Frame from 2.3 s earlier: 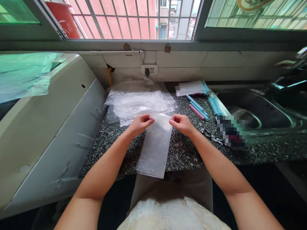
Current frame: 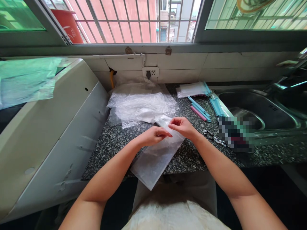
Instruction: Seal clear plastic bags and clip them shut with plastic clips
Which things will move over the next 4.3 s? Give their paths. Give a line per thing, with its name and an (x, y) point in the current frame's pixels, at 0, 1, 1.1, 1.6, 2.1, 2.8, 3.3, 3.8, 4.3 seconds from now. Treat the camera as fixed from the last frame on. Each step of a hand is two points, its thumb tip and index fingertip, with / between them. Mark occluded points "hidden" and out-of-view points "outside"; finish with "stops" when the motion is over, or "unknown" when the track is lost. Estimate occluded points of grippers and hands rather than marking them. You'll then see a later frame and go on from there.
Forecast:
clear plastic bag: (157, 153) (151, 143) (150, 143) (152, 143) (152, 143) (152, 143) (152, 142) (150, 141) (149, 139)
teal plastic sealing clip: (197, 105) (197, 105) (197, 105) (197, 105) (197, 105) (196, 104) (167, 111) (162, 119) (162, 120)
left hand: (165, 136)/(172, 138) (155, 127)/(162, 127) (155, 127)/(161, 127) (155, 127)/(160, 127) (153, 126)/(159, 126) (153, 126)/(159, 127) (154, 126)/(159, 127) (154, 124)/(157, 125) (151, 122)/(153, 121)
right hand: (168, 126)/(171, 128) (170, 123)/(173, 127) (170, 122)/(174, 126) (176, 112)/(177, 114) (197, 105)/(199, 106) (198, 105)/(198, 107) (173, 116)/(174, 115) (169, 123)/(170, 123) (169, 124)/(170, 124)

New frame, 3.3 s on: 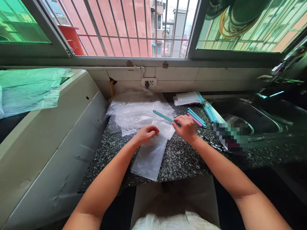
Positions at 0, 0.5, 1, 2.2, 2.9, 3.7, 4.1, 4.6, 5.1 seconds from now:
teal plastic sealing clip: (166, 118) (163, 125) (163, 126) (163, 129) (163, 129) (164, 131) stops
left hand: (154, 133)/(159, 134) (154, 131)/(157, 131) (152, 128)/(154, 128) (152, 122)/(153, 130) (154, 121)/(152, 131) (156, 122)/(155, 131) stops
right hand: (172, 122)/(173, 122) (169, 130)/(169, 129) (169, 130)/(169, 130) (168, 132)/(168, 131) (168, 134)/(167, 133) (169, 135)/(169, 135) stops

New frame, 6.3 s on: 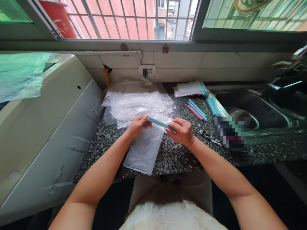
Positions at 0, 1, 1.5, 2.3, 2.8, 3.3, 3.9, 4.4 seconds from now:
clear plastic bag: (147, 144) (146, 144) (146, 143) (145, 141) (144, 139) stops
teal plastic sealing clip: (162, 124) (163, 122) (166, 122) (173, 119) (176, 116) (176, 114) (175, 113) (176, 115)
left hand: (151, 115)/(150, 124) (150, 114)/(150, 122) (148, 112)/(148, 122) (143, 109)/(145, 118) (139, 108)/(143, 117) stops
right hand: (166, 128)/(167, 127) (170, 126)/(170, 123) (175, 124)/(174, 121) (180, 120)/(181, 119) (184, 117)/(184, 117) (187, 114)/(186, 112) (186, 114)/(185, 112) (179, 116)/(181, 112)

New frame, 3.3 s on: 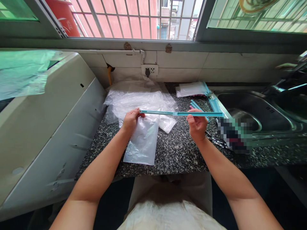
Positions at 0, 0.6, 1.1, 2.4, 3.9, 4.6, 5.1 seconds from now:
clear plastic bag: (144, 138) (145, 137) (146, 137) (148, 135) (151, 136) stops
teal plastic sealing clip: (177, 114) (177, 113) (178, 116) (184, 114) (174, 120) stops
left hand: (139, 108)/(143, 115) (139, 108)/(144, 116) (141, 106)/(144, 116) (150, 115)/(149, 120) (152, 116)/(148, 114) (151, 113)/(146, 117) (151, 113)/(146, 118)
right hand: (189, 114)/(188, 113) (188, 115)/(187, 113) (180, 117)/(183, 113) (180, 115)/(181, 114) (172, 121)/(174, 120) (171, 122)/(173, 121) (172, 120)/(174, 118)

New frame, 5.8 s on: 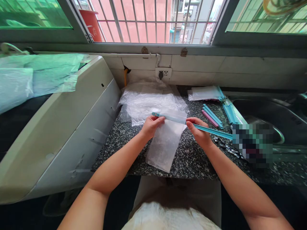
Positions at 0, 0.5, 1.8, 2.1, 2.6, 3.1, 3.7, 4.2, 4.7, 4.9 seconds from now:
teal plastic sealing clip: (187, 123) (187, 124) (173, 118) (173, 118) (171, 119) stops

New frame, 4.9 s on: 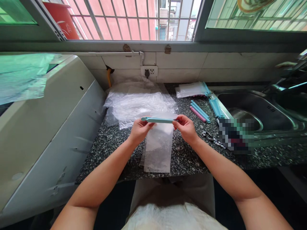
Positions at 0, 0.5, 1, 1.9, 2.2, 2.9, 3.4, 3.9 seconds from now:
clear plastic bag: (159, 142) (159, 142) (160, 141) (148, 152) stops
teal plastic sealing clip: (159, 120) (160, 119) (160, 119) (163, 132) stops
left hand: (157, 122)/(154, 123) (156, 122)/(155, 124) (155, 121)/(153, 123) (160, 125)/(156, 128) (162, 129)/(157, 131) stops
right hand: (172, 122)/(174, 120) (172, 121)/(175, 120) (171, 121)/(175, 120) (166, 131)/(166, 125) (163, 138)/(167, 136) (163, 135)/(171, 136) stops

